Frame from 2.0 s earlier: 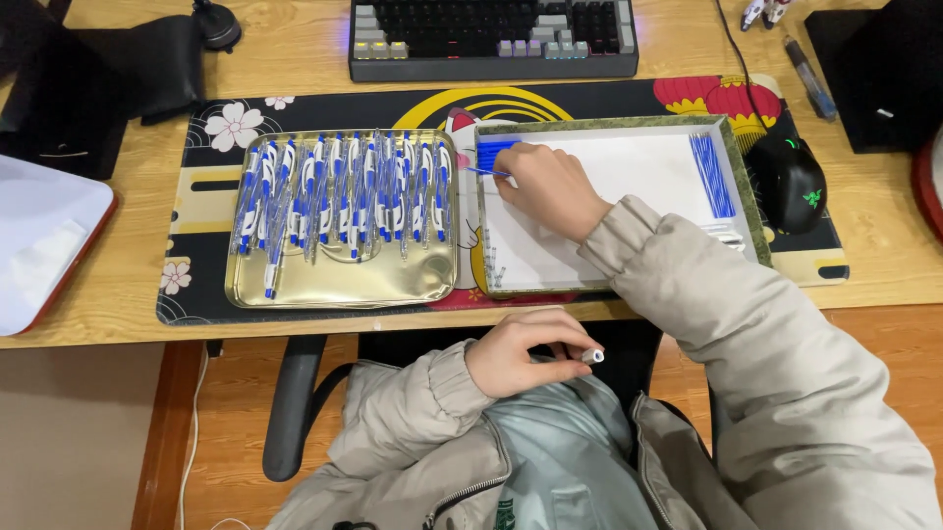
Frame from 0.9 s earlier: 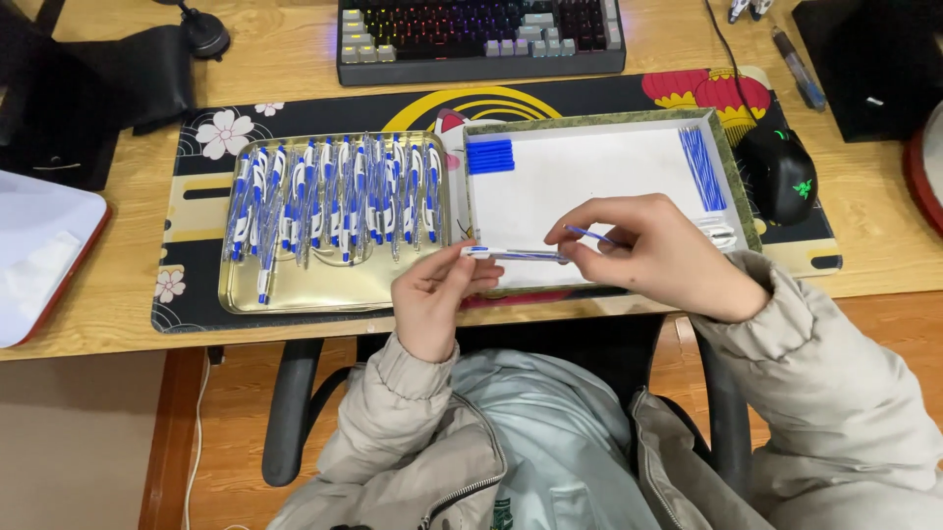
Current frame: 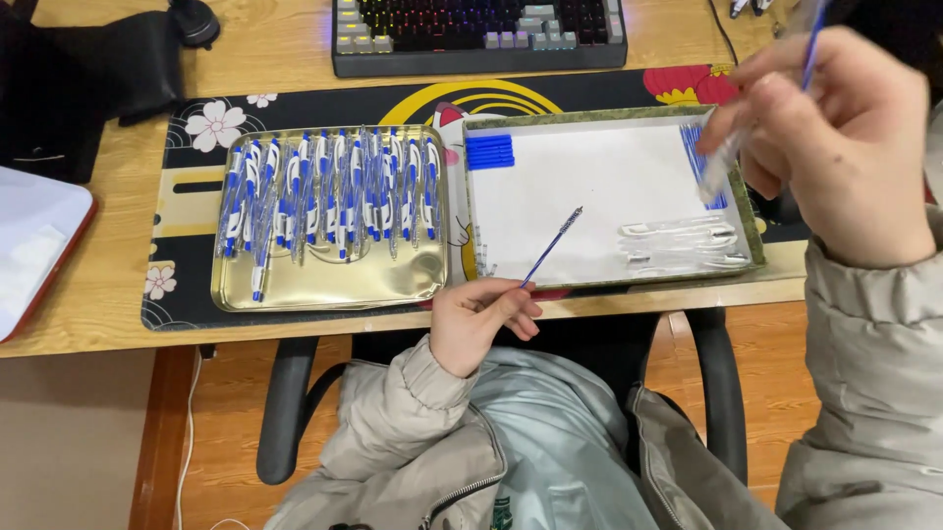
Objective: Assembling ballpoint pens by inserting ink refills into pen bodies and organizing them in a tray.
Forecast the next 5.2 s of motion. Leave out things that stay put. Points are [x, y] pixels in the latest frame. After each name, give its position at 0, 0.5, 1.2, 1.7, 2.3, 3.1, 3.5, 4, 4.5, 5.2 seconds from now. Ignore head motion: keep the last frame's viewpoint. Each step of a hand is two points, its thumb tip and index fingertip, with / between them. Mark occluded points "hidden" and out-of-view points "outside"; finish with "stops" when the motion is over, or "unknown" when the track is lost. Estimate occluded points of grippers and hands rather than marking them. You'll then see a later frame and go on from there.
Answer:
blue ink refill: [812, 47] [706, 205] [714, 214] [629, 234] [557, 212] [517, 218] [495, 260] [495, 259] [565, 265] [693, 147]
clear pen with white clip: [744, 125] [681, 219] [677, 232] [685, 219] stops
blue ink refill: [548, 252] [549, 251] [551, 247] [562, 277] [607, 358] [607, 377] [607, 380] [607, 370] [526, 244] [676, 164]
left hand: [524, 293]/[533, 291] [525, 297]/[534, 293] [530, 295]/[536, 294] [543, 309]/[549, 304] [584, 365]/[592, 360] [586, 373]/[595, 370] [585, 376]/[595, 374] [582, 369]/[593, 369] [536, 307]/[547, 281] [546, 303]/[555, 257]
right hand: [762, 72]/[739, 76] [689, 229]/[689, 228] [693, 238]/[696, 235] [581, 261]/[574, 254] [552, 239]/[557, 232] [514, 243]/[509, 233] [495, 275]/[485, 271] [492, 281]/[479, 275] [537, 265]/[521, 268] [686, 148]/[710, 163]

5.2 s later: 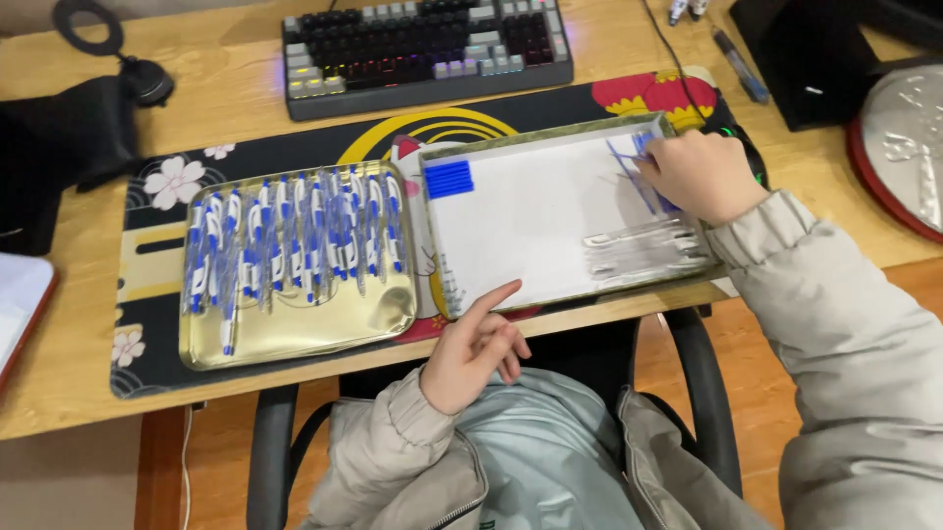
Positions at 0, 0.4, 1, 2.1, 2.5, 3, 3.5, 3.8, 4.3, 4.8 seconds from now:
blue ink refill: [648, 159] [649, 182] [662, 194] [704, 258] [688, 259] [585, 292] [609, 294] [574, 367] [568, 348] [569, 319]
blue ink refill: [634, 177] [637, 158] hidden hidden hidden hidden hidden hidden hidden hidden
clear pen with white clip: hidden hidden hidden [237, 253] [215, 269] [492, 311] [470, 324] [498, 332] [499, 329] [500, 345]
left hand: [513, 331]/[520, 284] [521, 336]/[533, 294] [289, 272]/[265, 252] [264, 287]/[251, 267] [203, 282]/[192, 274] [462, 319]/[459, 295] [452, 319]/[461, 310] [494, 331]/[496, 308] [496, 335]/[488, 310] [513, 350]/[502, 339]
right hand: [641, 161]/[666, 173] [657, 188]/[642, 176] [649, 203]/[631, 190] [670, 245]/[651, 214] [658, 247]/[631, 235] [556, 295]/[544, 281] [586, 275]/[542, 276] [521, 347]/[498, 346] [517, 335]/[500, 334] [526, 338]/[517, 351]

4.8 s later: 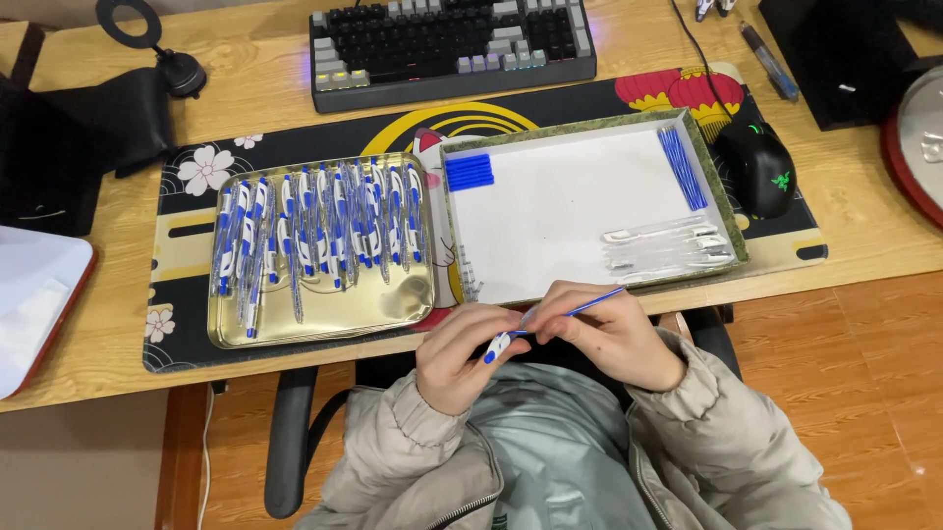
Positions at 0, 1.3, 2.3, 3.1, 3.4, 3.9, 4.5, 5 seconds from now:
blue ink refill: [585, 306] [552, 209] [481, 177] [483, 204] [542, 316] [578, 283] [565, 229] [681, 200]
clear pen with white clip: [516, 330] [549, 354] [548, 357] [541, 347] [515, 333] [521, 289] [543, 241] [645, 193]
blue ink refill: hidden hidden hidden hidden hidden hidden [535, 309] [539, 290]
blue pen plunger: hidden [534, 217] [470, 188] stops
left hand: [528, 336]/[518, 324] [555, 363]/[568, 342] [556, 369]/[566, 350] [544, 355]/[560, 324] [478, 308]/[482, 288] [457, 294]/[458, 275] [533, 331]/[535, 317] [530, 327]/[535, 317]
right hand: [542, 323]/[533, 337] [551, 220]/[542, 211] [485, 183]/[476, 173] [491, 208]/[484, 201] [522, 323]/[505, 309] [565, 296]/[555, 280] [532, 252]/[530, 256] [656, 219]/[640, 185]

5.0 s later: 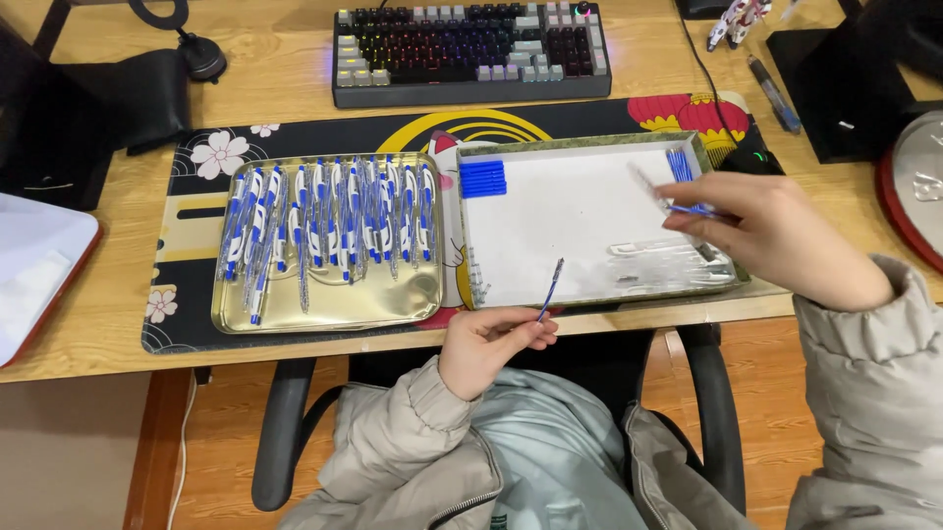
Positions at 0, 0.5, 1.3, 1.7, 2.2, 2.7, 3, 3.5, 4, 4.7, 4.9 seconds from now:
blue ink refill: [695, 212] [715, 221] [694, 232] [689, 240] [619, 287] [522, 274] [497, 284] [501, 269] [547, 251] [660, 179] [665, 175]
clear pen with white clip: [663, 203] [690, 231] [667, 248] [663, 250] stops
blue ink refill: [550, 291] [539, 287] [539, 287] [541, 286] [568, 308] [601, 377] [600, 373] [585, 337] [523, 250] [673, 202] [680, 203]
left hand: [538, 328]/[544, 318] [535, 323]/[542, 316] [536, 324]/[541, 315] [537, 324]/[543, 314] [553, 338]/[556, 324] [571, 379]/[581, 371] [567, 377]/[577, 371] [561, 366]/[572, 357] [535, 328]/[549, 306] [565, 370]/[583, 371] [567, 372]/[584, 373]
right hand: [671, 229]/[657, 196] [699, 246]/[696, 224] [684, 253]/[672, 246] [679, 258]/[674, 242] [596, 291]/[565, 262] [511, 287]/[504, 282] [487, 297]/[486, 299] [493, 277]/[485, 283] [531, 264]/[523, 261] [673, 187]/[688, 186] [677, 186]/[683, 190]

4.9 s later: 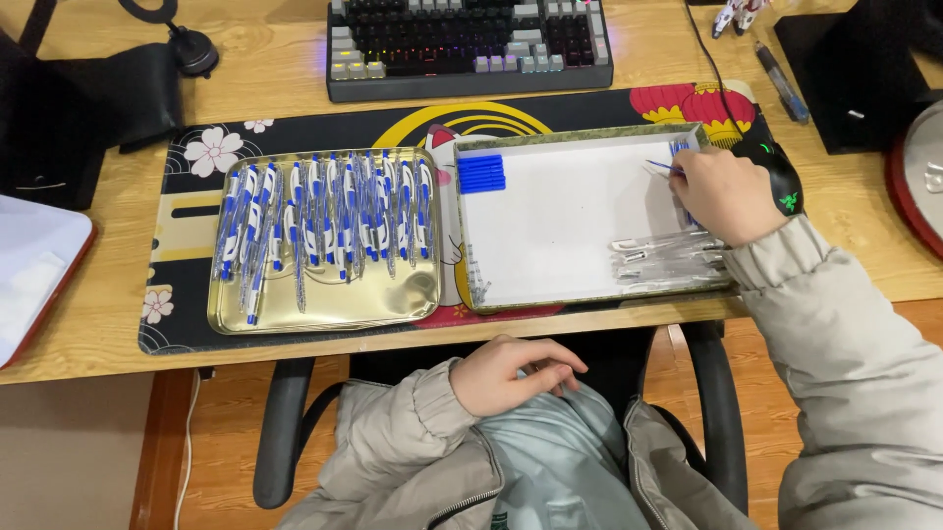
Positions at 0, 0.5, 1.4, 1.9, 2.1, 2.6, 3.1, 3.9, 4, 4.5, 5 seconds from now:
blue ink refill: [667, 166] [664, 166] [661, 202] [651, 218] [641, 222] [648, 270] [565, 335] [600, 338] [595, 343] [574, 357] [575, 360]
clear pen with white clip: hidden hidden [332, 209] [330, 217] [323, 227] [470, 261] [517, 328] [520, 332] [514, 326] [496, 307] [491, 308]
left hand: [566, 371]/[583, 371] [560, 365]/[576, 368] [361, 247]/[347, 230] [338, 256]/[332, 238] [329, 253]/[316, 231] [424, 291]/[417, 270] [496, 331]/[484, 297] [522, 328]/[515, 311] [519, 322]/[510, 307] [488, 303]/[480, 290] [483, 299]/[477, 288]
right hand: [679, 177]/[686, 181] [675, 182]/[684, 182] [646, 208]/[656, 235] [639, 228]/[636, 230] [633, 237]/[627, 232] [628, 273]/[612, 243] [545, 342]/[528, 327] [553, 333]/[536, 327] [542, 334]/[526, 327] [527, 330]/[511, 320] [523, 333]/[508, 320]

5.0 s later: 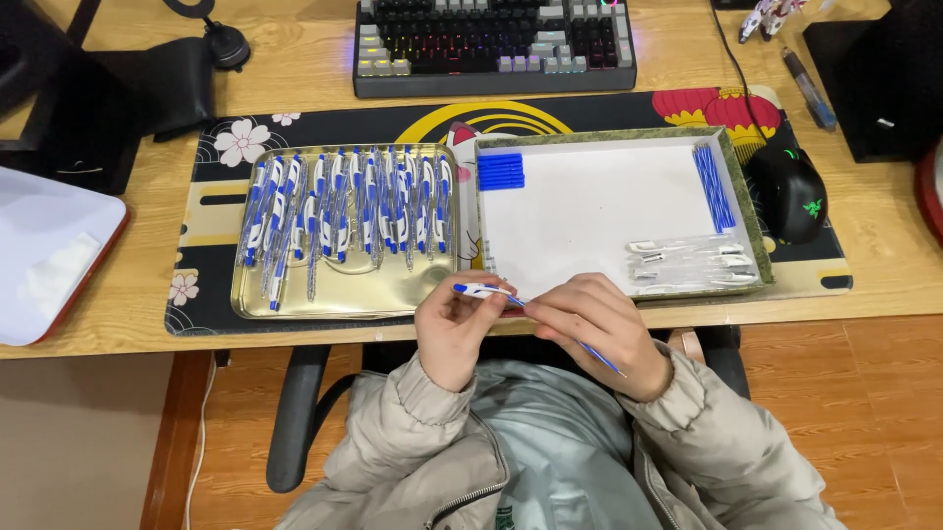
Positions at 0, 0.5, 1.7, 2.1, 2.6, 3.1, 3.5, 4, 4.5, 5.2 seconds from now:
blue ink refill: [592, 353] [768, 216] [809, 188] [808, 189] [804, 186] [806, 187] [805, 188] [839, 184] [635, 360] [614, 381]
clear pen with white clip: [510, 300] [518, 315] [527, 317] [523, 312] [517, 318] [515, 300] [508, 312] [519, 319] [554, 325] [543, 317]
left hand: [501, 292]/[495, 281] [513, 305]/[510, 297] [525, 301]/[539, 310] [510, 299]/[523, 260] [522, 306]/[525, 290] [513, 297]/[533, 287] [509, 297]/[522, 290] [519, 302]/[526, 290] [541, 320]/[534, 309] [534, 317]/[526, 304]
right hand: [541, 325]/[527, 313] [749, 199]/[726, 180] [763, 195]/[800, 156] [763, 195]/[800, 156] [758, 203]/[788, 158] [757, 202]/[792, 158] [757, 202]/[791, 161] [782, 180]/[835, 152] [600, 341]/[583, 325] [567, 340]/[553, 330]

